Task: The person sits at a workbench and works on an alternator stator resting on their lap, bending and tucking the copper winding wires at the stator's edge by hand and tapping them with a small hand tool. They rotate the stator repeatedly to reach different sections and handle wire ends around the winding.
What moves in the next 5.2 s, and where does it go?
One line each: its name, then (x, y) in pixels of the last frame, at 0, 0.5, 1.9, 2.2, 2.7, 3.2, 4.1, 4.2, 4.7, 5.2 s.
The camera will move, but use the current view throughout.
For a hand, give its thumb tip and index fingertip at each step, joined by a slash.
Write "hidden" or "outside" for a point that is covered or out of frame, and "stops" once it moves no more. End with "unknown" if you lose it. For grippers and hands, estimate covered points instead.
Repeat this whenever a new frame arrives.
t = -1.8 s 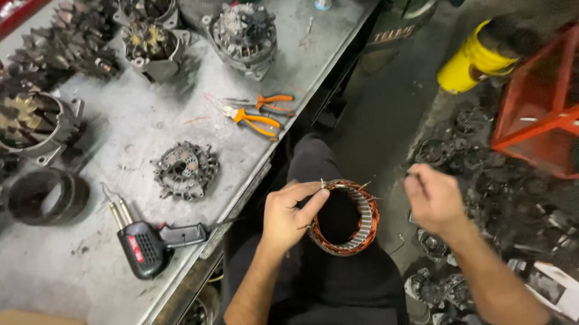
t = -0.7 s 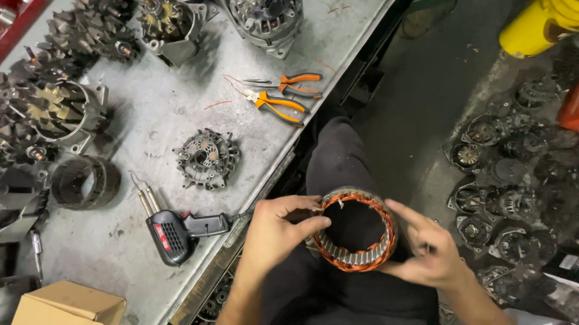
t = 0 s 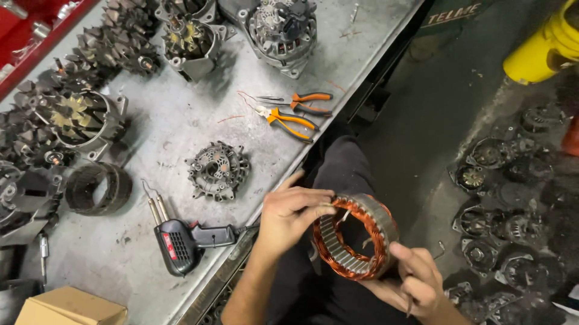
copper-wound alternator stator: (356, 237) (359, 223) (342, 247) (342, 246) (348, 247) (346, 248) (345, 250) (344, 250) (341, 249) (339, 252)
small dark metal scraping tool: (409, 305) (425, 268) (376, 229) (381, 222) (378, 228) (378, 226) (427, 200) (430, 203) (407, 236) (377, 226)
left hand: (334, 213)/(328, 208) (349, 193)/(343, 184) (357, 229)/(359, 217) (358, 230)/(361, 214) (362, 232)/(366, 218) (361, 228)/(364, 218) (362, 231)/(364, 221) (361, 231)/(363, 221) (358, 231)/(359, 224) (355, 231)/(355, 223)
right hand: (358, 273)/(409, 283) (365, 268)/(418, 259) (380, 222)/(392, 225) (386, 217)/(403, 221) (387, 224)/(394, 224) (389, 224)/(395, 224) (427, 200)/(432, 210) (427, 200)/(431, 201) (415, 240)/(428, 254) (358, 243)/(358, 227)

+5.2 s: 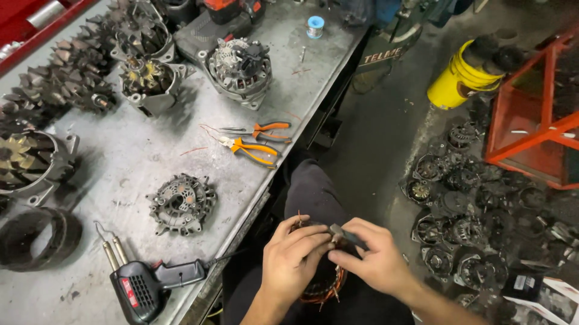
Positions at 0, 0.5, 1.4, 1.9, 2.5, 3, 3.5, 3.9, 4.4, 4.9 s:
copper-wound alternator stator: (318, 267) (312, 263) (310, 248) (300, 224) (309, 191) (316, 208) (320, 224) (325, 235) (330, 225) (334, 228)
small dark metal scraping tool: (349, 237) (344, 249) hidden hidden hidden hidden hidden hidden (365, 175) (360, 170)
left hand: (330, 245)/(330, 237) (299, 237)/(287, 221) (280, 220)/(280, 217) (280, 210)/(284, 206) (306, 180)/(308, 174) (302, 192)/(304, 185) (316, 196)/(314, 182) (325, 194)/(326, 179) (330, 185)/(332, 179) (334, 187)/(335, 187)
right hand: (334, 257)/(333, 241) (329, 250)/(328, 242) (341, 252)/(330, 234) (331, 231)/(320, 216) (321, 185)/(315, 178) (334, 218)/(331, 197) (343, 244)/(340, 203) (337, 272)/(350, 207) (374, 180)/(363, 176) (352, 178)/(369, 178)

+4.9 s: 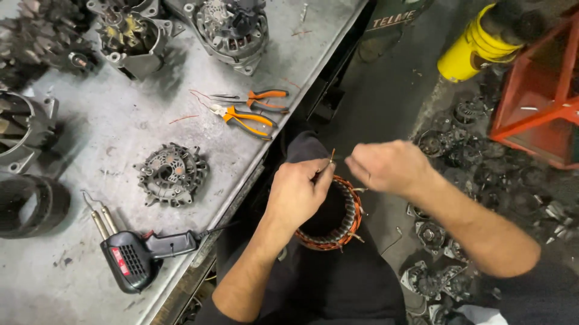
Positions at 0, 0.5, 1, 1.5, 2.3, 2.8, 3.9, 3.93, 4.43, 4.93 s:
copper-wound alternator stator: (327, 213) (327, 213) (325, 216) (327, 217) (327, 219) (326, 214) (331, 215) (331, 217) (328, 214) (324, 196)
small dark metal scraping tool: (359, 150) (354, 145) (345, 138) hidden hidden (345, 133) hidden hidden (352, 139) (354, 122)
left hand: (330, 169)/(332, 168) (329, 171)/(329, 179) (327, 172)/(328, 180) (328, 175)/(329, 174) (331, 176)/(330, 175) (329, 174)/(330, 173) (329, 172)/(330, 171) (328, 174)/(330, 172) (327, 171)/(328, 172) (314, 154)/(318, 153)
right hand: (351, 159)/(369, 159) (359, 150)/(381, 148) (349, 154)/(372, 154) (342, 161)/(365, 160) (352, 152)/(372, 151) (349, 151)/(372, 150) (348, 152)/(367, 150) (350, 148)/(369, 145) (353, 145)/(372, 143) (363, 131)/(377, 137)

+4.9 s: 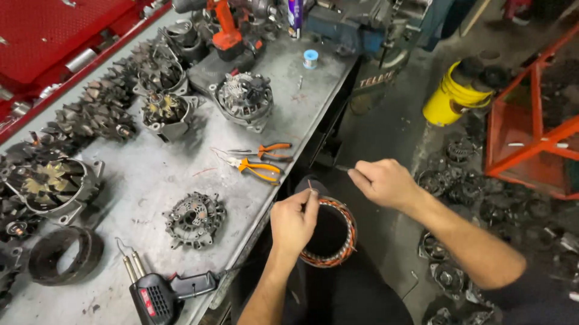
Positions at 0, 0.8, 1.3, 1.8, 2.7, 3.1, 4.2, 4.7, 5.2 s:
copper-wound alternator stator: (326, 232) (321, 218) (309, 205) (287, 203) (298, 212) (311, 209) (323, 217) (324, 214) (324, 222)
small dark metal scraping tool: (345, 169) (298, 313) hidden hidden (357, 196) (324, 161) (329, 170) (331, 159) (326, 158)
left hand: (313, 196)/(317, 195) (314, 186)/(315, 176) (307, 174)/(310, 167) (279, 174)/(283, 167) (294, 177)/(295, 166) (311, 175)/(310, 175) (318, 181)/(316, 183) (317, 182)/(316, 192) (315, 181)/(313, 193)
right hand: (353, 175)/(367, 179) (297, 301)/(312, 288) unknown

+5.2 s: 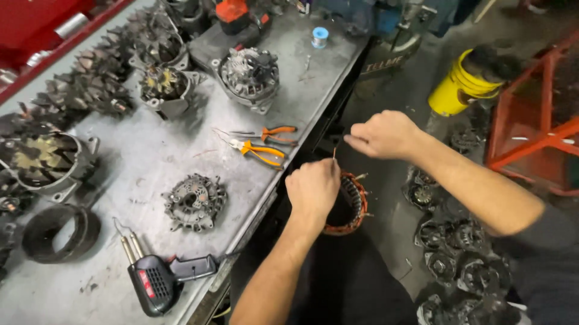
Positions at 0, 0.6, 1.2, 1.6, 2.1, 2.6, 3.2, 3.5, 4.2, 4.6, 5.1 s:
copper-wound alternator stator: (337, 204) (334, 198) (334, 202) (331, 204) (329, 205) (331, 203) (329, 202) (327, 203) (319, 203) (306, 204) (297, 209)
small dark metal scraping tool: (342, 136) (342, 146) (341, 155) hidden hidden hidden (331, 154) (345, 149) (324, 159) (314, 162) (313, 154)
left hand: (331, 161)/(328, 174) (331, 158)/(327, 169) (330, 162)/(327, 166) (327, 165)/(326, 167) (326, 166)/(324, 167) (327, 165)/(326, 166) (325, 165)/(322, 168) (326, 164)/(328, 153) (320, 166)/(319, 163) (309, 170)/(311, 166) (305, 174)/(306, 174)
right hand: (350, 146)/(365, 140) (352, 144)/(368, 137) (344, 157)/(360, 151) (345, 146)/(364, 150) (344, 152)/(362, 151) (344, 153)/(362, 153) (337, 158)/(353, 155) (353, 156)/(357, 155) (325, 157)/(320, 152) (323, 148)/(319, 149) (313, 147)/(316, 145)

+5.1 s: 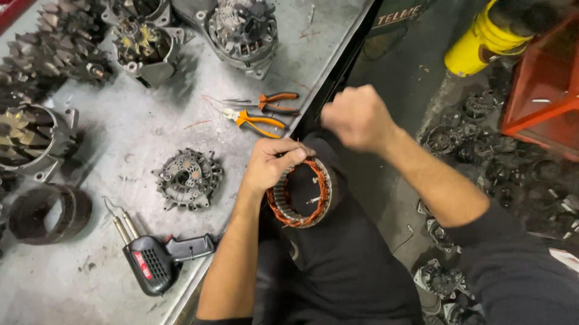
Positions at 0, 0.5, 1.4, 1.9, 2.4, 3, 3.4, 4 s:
copper-wound alternator stator: (300, 191) (304, 189) (297, 196) (301, 201) (314, 210) (308, 223) (314, 219) (312, 213)
small dark metal scraping tool: (318, 130) (317, 119) (339, 177) (341, 247) (328, 247) (336, 166) (338, 163) (342, 160)
left hand: (309, 153)/(310, 153) (310, 154)/(312, 151) (304, 162)/(300, 151) (309, 158)/(299, 150) (331, 161)/(338, 165) (330, 179)/(333, 178) (336, 174)/(337, 174) (337, 171)/(338, 170)
right hand: (318, 122)/(322, 120) (320, 125)/(324, 124) (330, 175)/(328, 167) (342, 210)/(347, 218) (338, 239)/(332, 225) (342, 155)/(354, 155) (358, 138)/(373, 141) (351, 156)/(365, 152)

